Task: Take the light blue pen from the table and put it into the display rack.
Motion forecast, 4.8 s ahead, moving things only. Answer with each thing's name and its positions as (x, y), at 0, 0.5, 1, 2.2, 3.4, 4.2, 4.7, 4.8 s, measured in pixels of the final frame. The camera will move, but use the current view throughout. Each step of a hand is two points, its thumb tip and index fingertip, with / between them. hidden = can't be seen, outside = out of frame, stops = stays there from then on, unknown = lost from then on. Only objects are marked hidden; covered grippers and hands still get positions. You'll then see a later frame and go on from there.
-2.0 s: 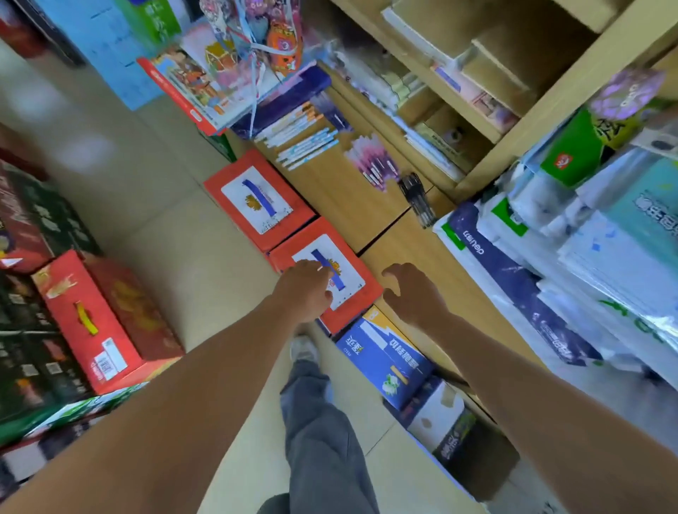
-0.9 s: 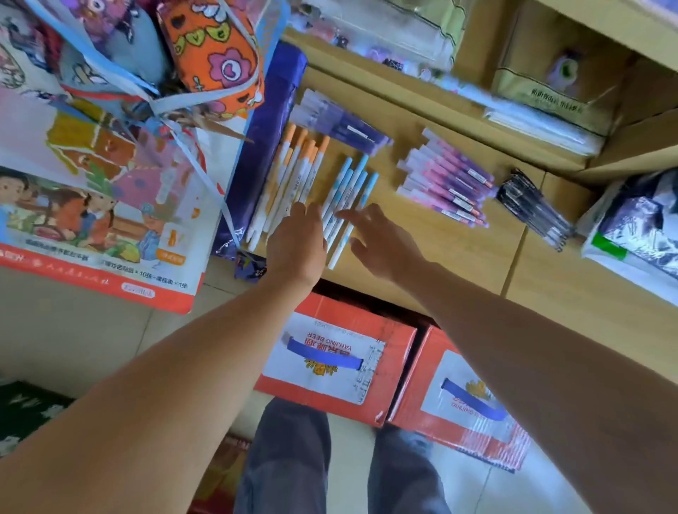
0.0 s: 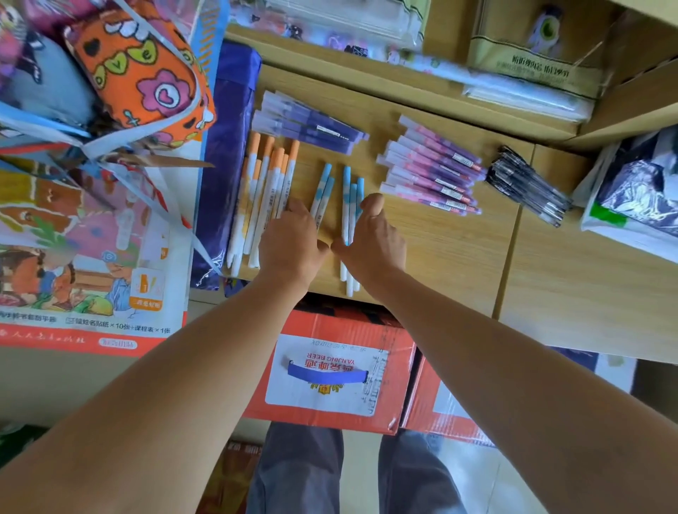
light blue pens, smaller bunch: (321, 198) (317, 194) (367, 207) outside outside outside outside outside
light blue pens, larger bunch: (351, 223) (359, 208) (401, 221) outside outside outside outside outside
left hand: (323, 241)/(296, 216) (315, 225)/(297, 214) (350, 232)/(338, 233) outside outside outside outside outside
right hand: (335, 241)/(365, 211) (367, 231)/(376, 218) (402, 249)/(409, 247) outside outside outside outside outside

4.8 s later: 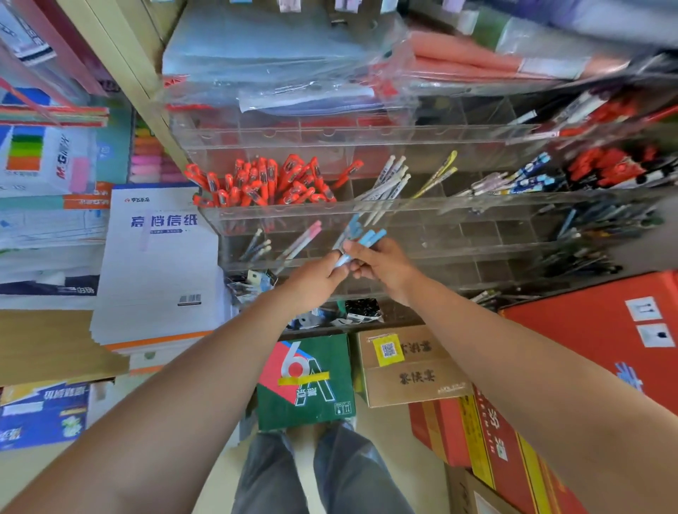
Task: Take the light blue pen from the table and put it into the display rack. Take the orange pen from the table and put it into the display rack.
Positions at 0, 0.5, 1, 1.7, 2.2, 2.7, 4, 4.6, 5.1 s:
light blue pens, smaller bunch: (358, 248) (357, 234) (343, 240) (350, 237) stops
left hand: (349, 268)/(345, 270) (323, 281)/(316, 246) (316, 277)/(317, 252) outside outside outside outside outside outside
right hand: (343, 247)/(343, 251) (358, 223)/(360, 223) (353, 238)/(367, 225) (19, 393)/(28, 393) outside outside outside outside outside

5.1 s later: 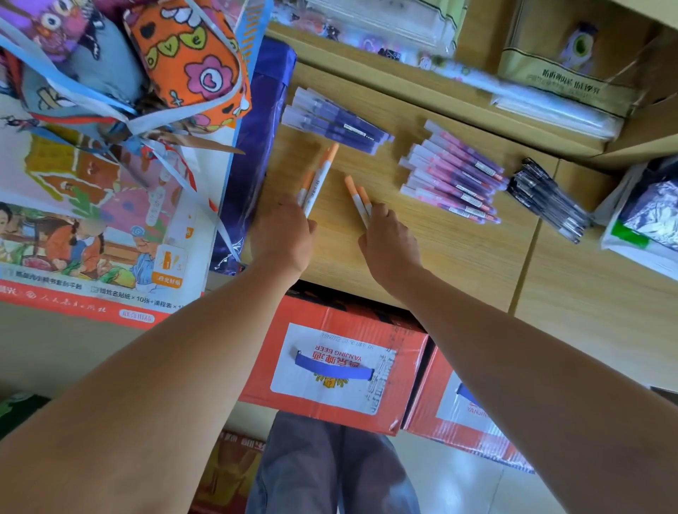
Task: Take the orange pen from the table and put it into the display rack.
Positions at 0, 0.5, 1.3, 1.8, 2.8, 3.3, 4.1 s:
bunch of orange-capped white pens: (316, 184) (459, 205) outside outside outside outside outside
bunch of orange-capped white pens: (360, 203) (507, 275) outside outside outside outside outside
left hand: (305, 213)/(287, 205) (434, 245)/(413, 241) outside outside outside outside outside
right hand: (370, 227)/(376, 215) (492, 270)/(491, 282) outside outside outside outside outside

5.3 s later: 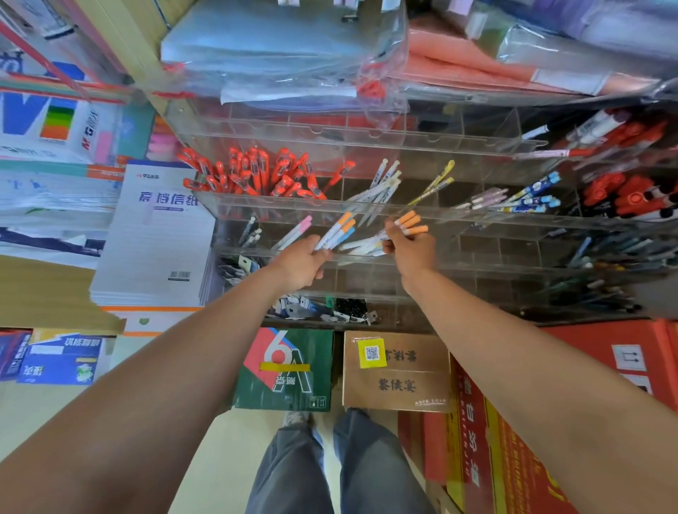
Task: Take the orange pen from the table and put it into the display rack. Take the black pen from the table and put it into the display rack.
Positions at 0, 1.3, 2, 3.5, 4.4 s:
bunch of orange-capped white pens: (335, 234) (367, 238) (378, 240) stops
bunch of orange-capped white pens: (385, 235) (377, 250) stops
left hand: (327, 250)/(328, 252) (343, 275)/(342, 245) (250, 282)/(258, 282) outside outside
right hand: (388, 223)/(385, 234) (385, 230)/(389, 224) (293, 263)/(297, 265) outside outside

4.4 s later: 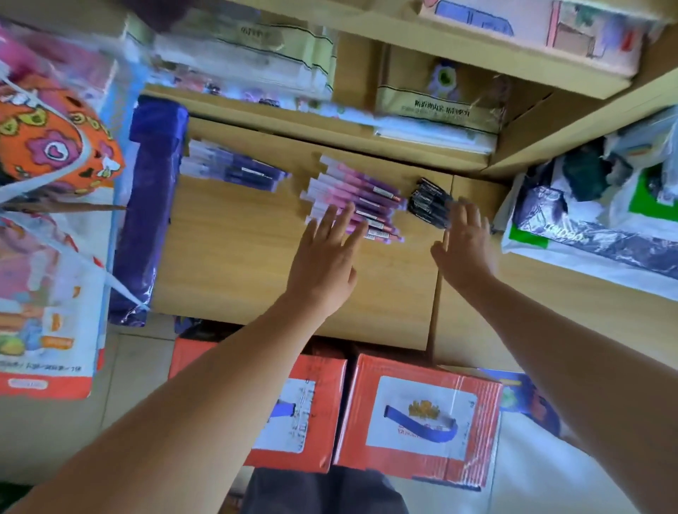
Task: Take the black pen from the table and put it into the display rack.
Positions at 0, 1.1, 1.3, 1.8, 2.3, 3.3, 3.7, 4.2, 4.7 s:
black pens, larger bunch: (434, 202) (447, 228) (462, 243) (472, 259) (492, 286) outside outside outside outside
black pens, smaller bunch: (427, 211) (427, 211) (415, 247) (425, 214) (454, 244) outside outside outside outside
left hand: (353, 259)/(363, 212) (400, 267)/(405, 241) (431, 258)/(420, 246) (453, 239)/(428, 221) (482, 267)/(474, 275) outside outside outside outside
right hand: (441, 245)/(450, 203) (455, 254)/(464, 252) (470, 271)/(474, 270) (488, 284)/(486, 282) (509, 311)/(498, 304) outside outside outside outside

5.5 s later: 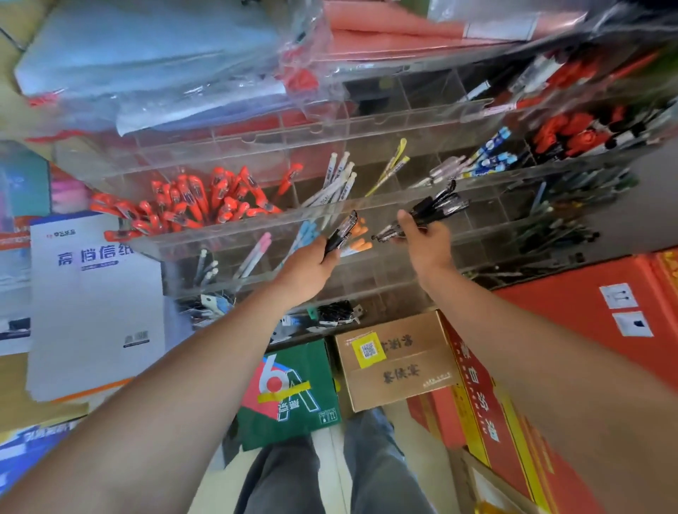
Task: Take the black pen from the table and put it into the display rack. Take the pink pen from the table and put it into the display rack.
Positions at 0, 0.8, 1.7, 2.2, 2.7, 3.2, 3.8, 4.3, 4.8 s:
black pens, larger bunch: (429, 211) (387, 228) (380, 231) stops
black pens, smaller bunch: (340, 235) (350, 241) (419, 250) (409, 219) (384, 228) stops
left hand: (339, 249)/(334, 251) (351, 257)/(348, 258) (392, 274)/(378, 257) (356, 270)/(350, 236) (350, 270)/(345, 241) (342, 279)/(339, 249) (332, 294)/(327, 258) (329, 298)/(325, 273) (62, 426)/(72, 424)
right hand: (402, 215)/(398, 222) (390, 229)/(403, 222) (424, 235)/(427, 238) (418, 207)/(417, 208) (378, 222)/(389, 214) (388, 231)/(391, 218) (396, 241)/(389, 228) (375, 259)/(371, 246) (111, 377)/(110, 383)

